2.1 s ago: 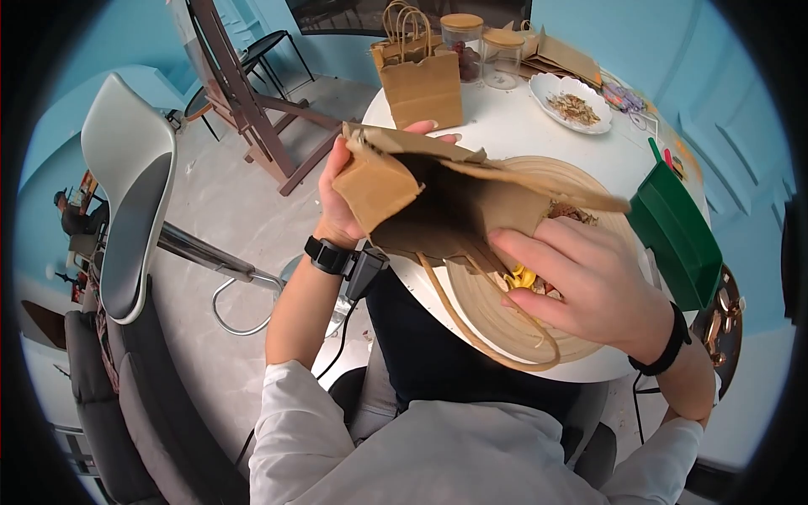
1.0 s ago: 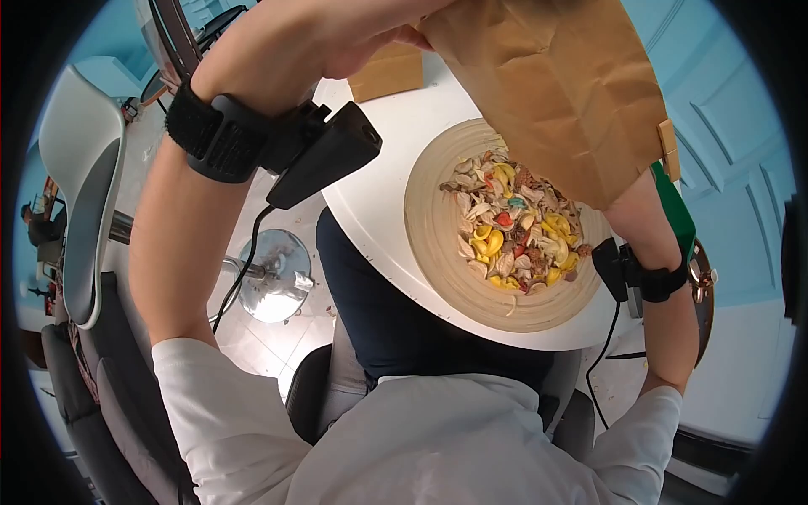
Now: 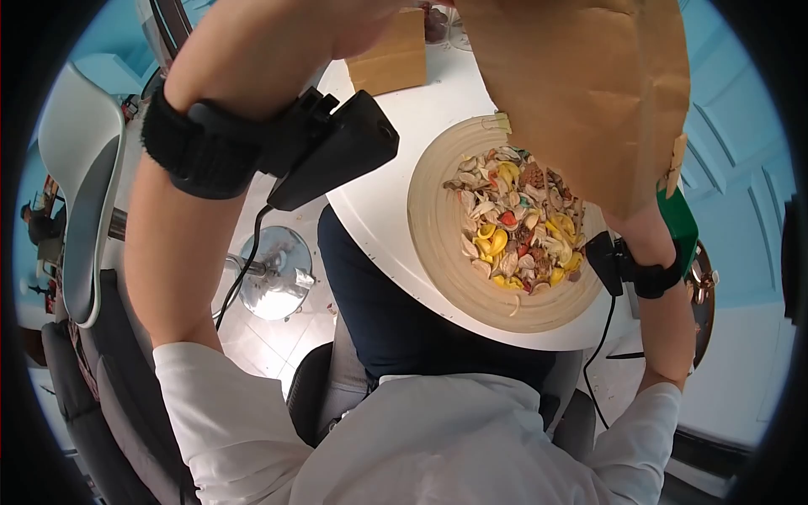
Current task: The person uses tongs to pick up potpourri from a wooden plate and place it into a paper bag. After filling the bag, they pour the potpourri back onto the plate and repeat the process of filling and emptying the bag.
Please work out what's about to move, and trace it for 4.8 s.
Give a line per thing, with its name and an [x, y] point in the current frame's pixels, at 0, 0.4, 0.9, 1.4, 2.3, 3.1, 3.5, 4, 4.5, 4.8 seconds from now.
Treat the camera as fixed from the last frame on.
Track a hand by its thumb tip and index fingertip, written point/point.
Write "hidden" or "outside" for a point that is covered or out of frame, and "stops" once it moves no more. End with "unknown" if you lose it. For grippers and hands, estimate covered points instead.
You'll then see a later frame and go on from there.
brown paper bag with clothespin: [581, 88] [544, 88] [406, 131] [395, 137] [393, 87] stops
metal tongs: hidden hidden hidden hidden hidden [642, 265] [634, 256] [643, 291] [637, 295] [645, 268]
tan dried petal: hidden hidden hidden hidden hidden [613, 260] [613, 260] [613, 260] [612, 263] [609, 223]
right hand: [573, 190]/[574, 153] [562, 165]/[551, 121] [545, 203]/[511, 160] [467, 207]/[463, 166] [429, 59]/[431, 55] [656, 236]/[662, 226] [631, 280]/[644, 272] [648, 313]/[653, 310] [641, 320]/[646, 317] [651, 297]/[652, 293]

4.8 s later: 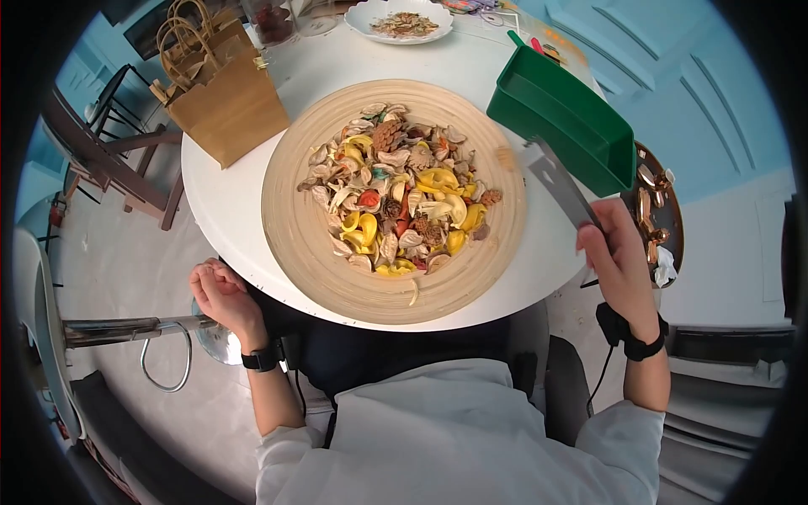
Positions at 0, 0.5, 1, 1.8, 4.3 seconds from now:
left hand: [200, 267]/[209, 264] [361, 368]/[358, 341] [421, 366]/[415, 315] [413, 363]/[399, 312] unknown

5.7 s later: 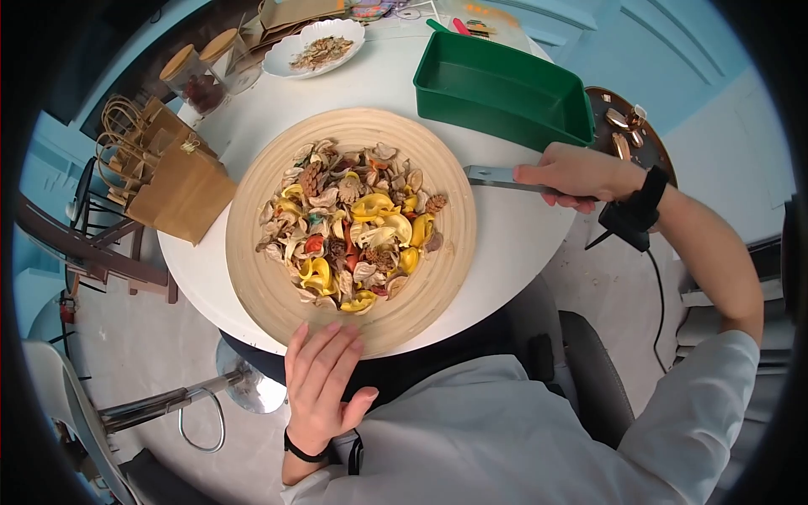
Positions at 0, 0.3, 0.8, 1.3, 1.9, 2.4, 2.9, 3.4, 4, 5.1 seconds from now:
brown paper bag with clothespin: [181, 189] [181, 189] [181, 189] [181, 189] [181, 189] [173, 209] [224, 362] [263, 411] [282, 393] hidden
metal tongs: [515, 179] [527, 188] [493, 193] [513, 175] [532, 181] [543, 180] [272, 300] [148, 277] [160, 253] [387, 153]
small dark potpourri bit: hidden [474, 175] [441, 197] hidden hidden hidden hidden hidden hidden hidden
left hand: [379, 388]/[355, 345] [378, 387]/[354, 345] [378, 386]/[353, 344] [353, 379]/[327, 344] [140, 254]/[120, 242] [135, 230]/[122, 224] [211, 430]/[188, 430] [275, 486]/[254, 474] [265, 431]/[249, 433] unknown
right hand: [515, 173]/[561, 202] [535, 184]/[575, 218] [511, 218]/[543, 196] [524, 205]/[526, 201] [547, 181]/[524, 198] [528, 205]/[532, 200] [294, 386]/[221, 300] [191, 355]/[166, 324] [193, 335]/[175, 307] [407, 176]/[410, 151]

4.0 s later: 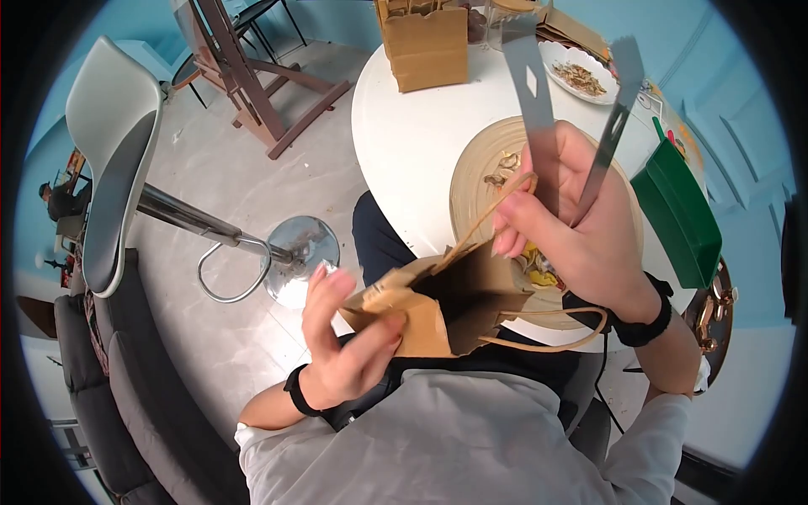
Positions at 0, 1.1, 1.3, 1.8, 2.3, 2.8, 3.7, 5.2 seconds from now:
brown paper bag with clothespin: [436, 306] hidden hidden [456, 314] [450, 314] [459, 312] hidden [459, 313]
metal tongs: [571, 133] [636, 203] [621, 186] [632, 200] [577, 280] [616, 203] [637, 205] [639, 235]
large brown dried seed pod: [573, 173] [573, 173] [573, 173] [587, 175] [478, 289] hidden hidden hidden
right hand: [508, 202]/[514, 168] [642, 227]/[645, 213] [630, 208]/[634, 200] [641, 227]/[641, 219] [604, 299]/[592, 266] [633, 221]/[633, 201] [650, 228]/[651, 209] [656, 252]/[658, 234]

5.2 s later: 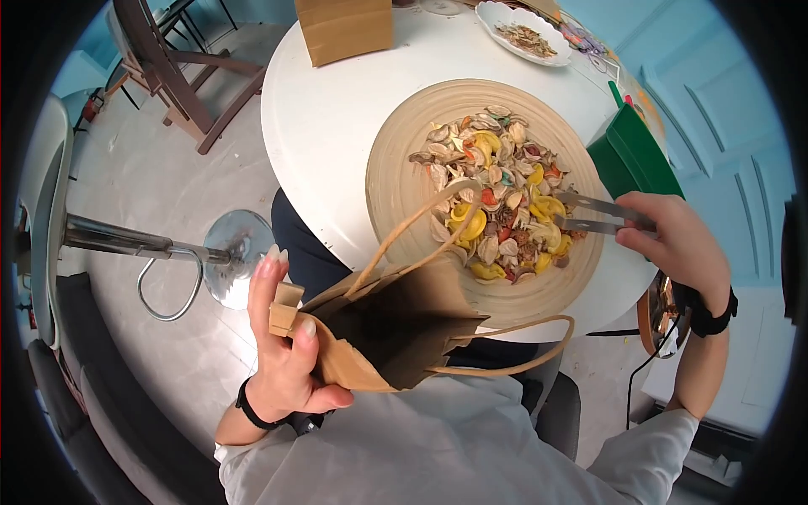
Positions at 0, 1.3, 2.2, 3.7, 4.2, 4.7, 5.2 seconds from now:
metal tongs: [603, 216] [590, 219] [557, 187] [580, 236] [587, 236] [566, 224] [576, 221]
right hand: [624, 236]/[625, 214] [614, 239]/[614, 220] [583, 218]/[579, 184] [604, 260]/[609, 234] [607, 278]/[605, 231] [596, 246]/[598, 218] [593, 257]/[592, 215]

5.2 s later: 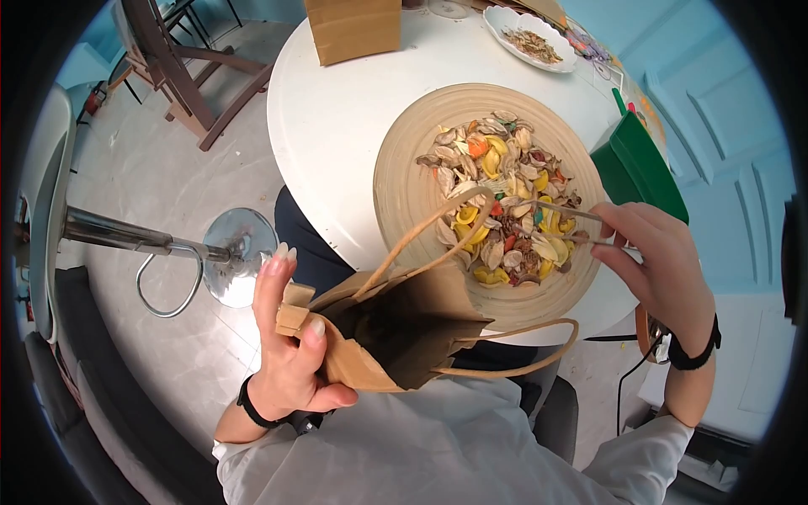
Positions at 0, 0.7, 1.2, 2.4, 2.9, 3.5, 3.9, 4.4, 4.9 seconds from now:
metal tongs: [581, 227] [543, 224] [548, 226] [555, 234] [564, 173] [571, 175] [552, 176] [553, 199] [596, 196]
right hand: [597, 262]/[596, 221] [569, 254]/[569, 212] [581, 248]/[585, 225] [592, 261]/[591, 227] [584, 206]/[589, 176] [589, 196]/[592, 185] [572, 202]/[580, 190] [578, 221]/[582, 207] [612, 221]/[611, 205]

